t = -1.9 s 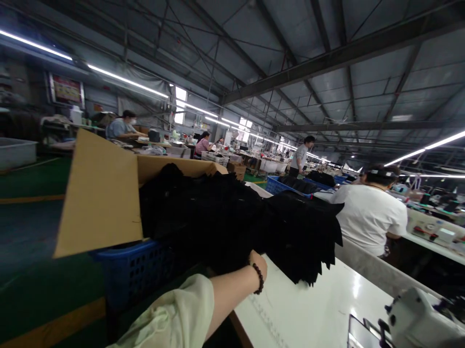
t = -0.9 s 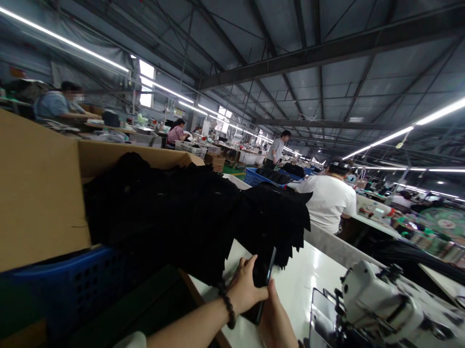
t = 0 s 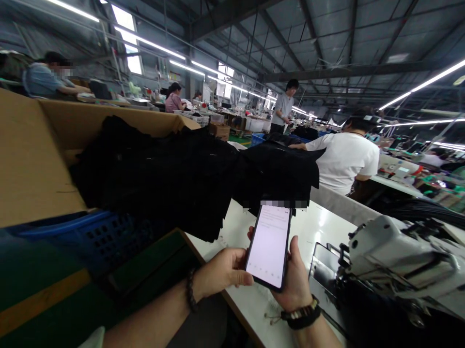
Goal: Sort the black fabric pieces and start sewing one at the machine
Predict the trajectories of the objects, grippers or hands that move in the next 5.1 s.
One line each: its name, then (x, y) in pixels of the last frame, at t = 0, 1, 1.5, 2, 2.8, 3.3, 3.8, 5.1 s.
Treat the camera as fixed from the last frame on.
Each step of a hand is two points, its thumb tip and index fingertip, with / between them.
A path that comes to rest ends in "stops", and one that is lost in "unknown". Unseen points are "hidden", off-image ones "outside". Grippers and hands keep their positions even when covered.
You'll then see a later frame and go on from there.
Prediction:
black smartphone: (270, 246) (271, 241) (276, 244) (272, 242) (267, 235) stops
left hand: (257, 281)/(256, 269) (260, 282)/(262, 257) (260, 287)/(263, 264) (261, 286)/(261, 260) stops
right hand: (294, 234)/(263, 228) (276, 238)/(274, 230) (280, 235)/(278, 230) (280, 240)/(276, 227) (261, 262)/(273, 222) (256, 260)/(272, 224) (263, 254)/(276, 222) (262, 247)/(271, 226)

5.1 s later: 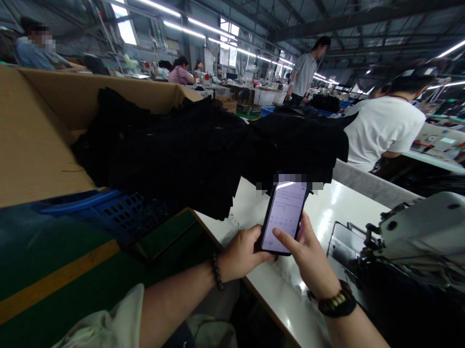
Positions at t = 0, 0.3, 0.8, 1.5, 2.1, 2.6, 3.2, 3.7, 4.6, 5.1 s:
black smartphone: (284, 217) (281, 215) (282, 216) (281, 215) (281, 216) (281, 216) (293, 228) (296, 232) (295, 233) (291, 230)
left hand: (273, 258)/(273, 237) (274, 258)/(273, 234) (273, 260)/(275, 233) (273, 259)/(274, 234) (273, 258)/(275, 231) (272, 258)/(275, 231) (276, 270)/(279, 244) (274, 273)/(279, 247) (272, 272)/(283, 249) (279, 274)/(284, 239)
right hand: (277, 227)/(287, 205) (283, 233)/(290, 202) (281, 224)/(287, 205) (277, 241)/(286, 203) (277, 241)/(288, 202) (278, 238)/(288, 203) (324, 209)/(314, 209) (333, 207)/(320, 212) (328, 208)/(321, 217) (336, 207)/(312, 202)

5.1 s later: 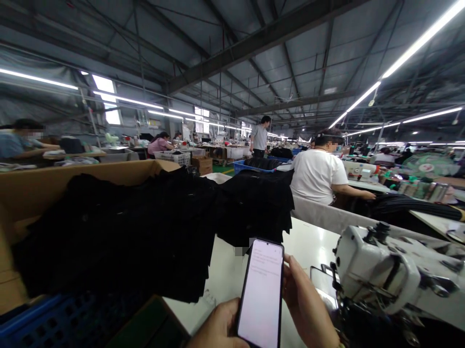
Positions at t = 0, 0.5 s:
black smartphone: (262, 294) (258, 308)
right hand: (287, 258)/(273, 256) (269, 273)/(241, 279)

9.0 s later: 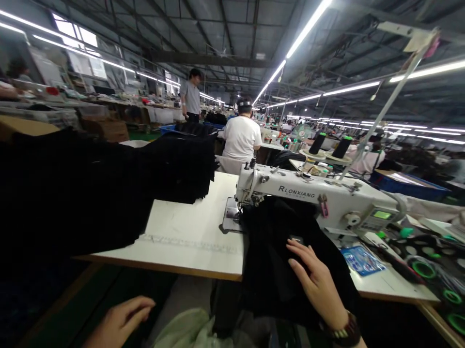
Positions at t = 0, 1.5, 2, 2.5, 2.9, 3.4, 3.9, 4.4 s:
stack of black fabric pieces with a small label: (292, 259) (290, 246) (292, 246) (291, 235) (286, 235) (294, 231) stops
left hand: (159, 303)/(158, 308) (257, 234)/(248, 224) (271, 233)/(258, 214) (271, 221)/(260, 207) (263, 232)/(257, 212) (263, 241)/(263, 221) (259, 237)/(256, 217) (252, 246)/(259, 231)

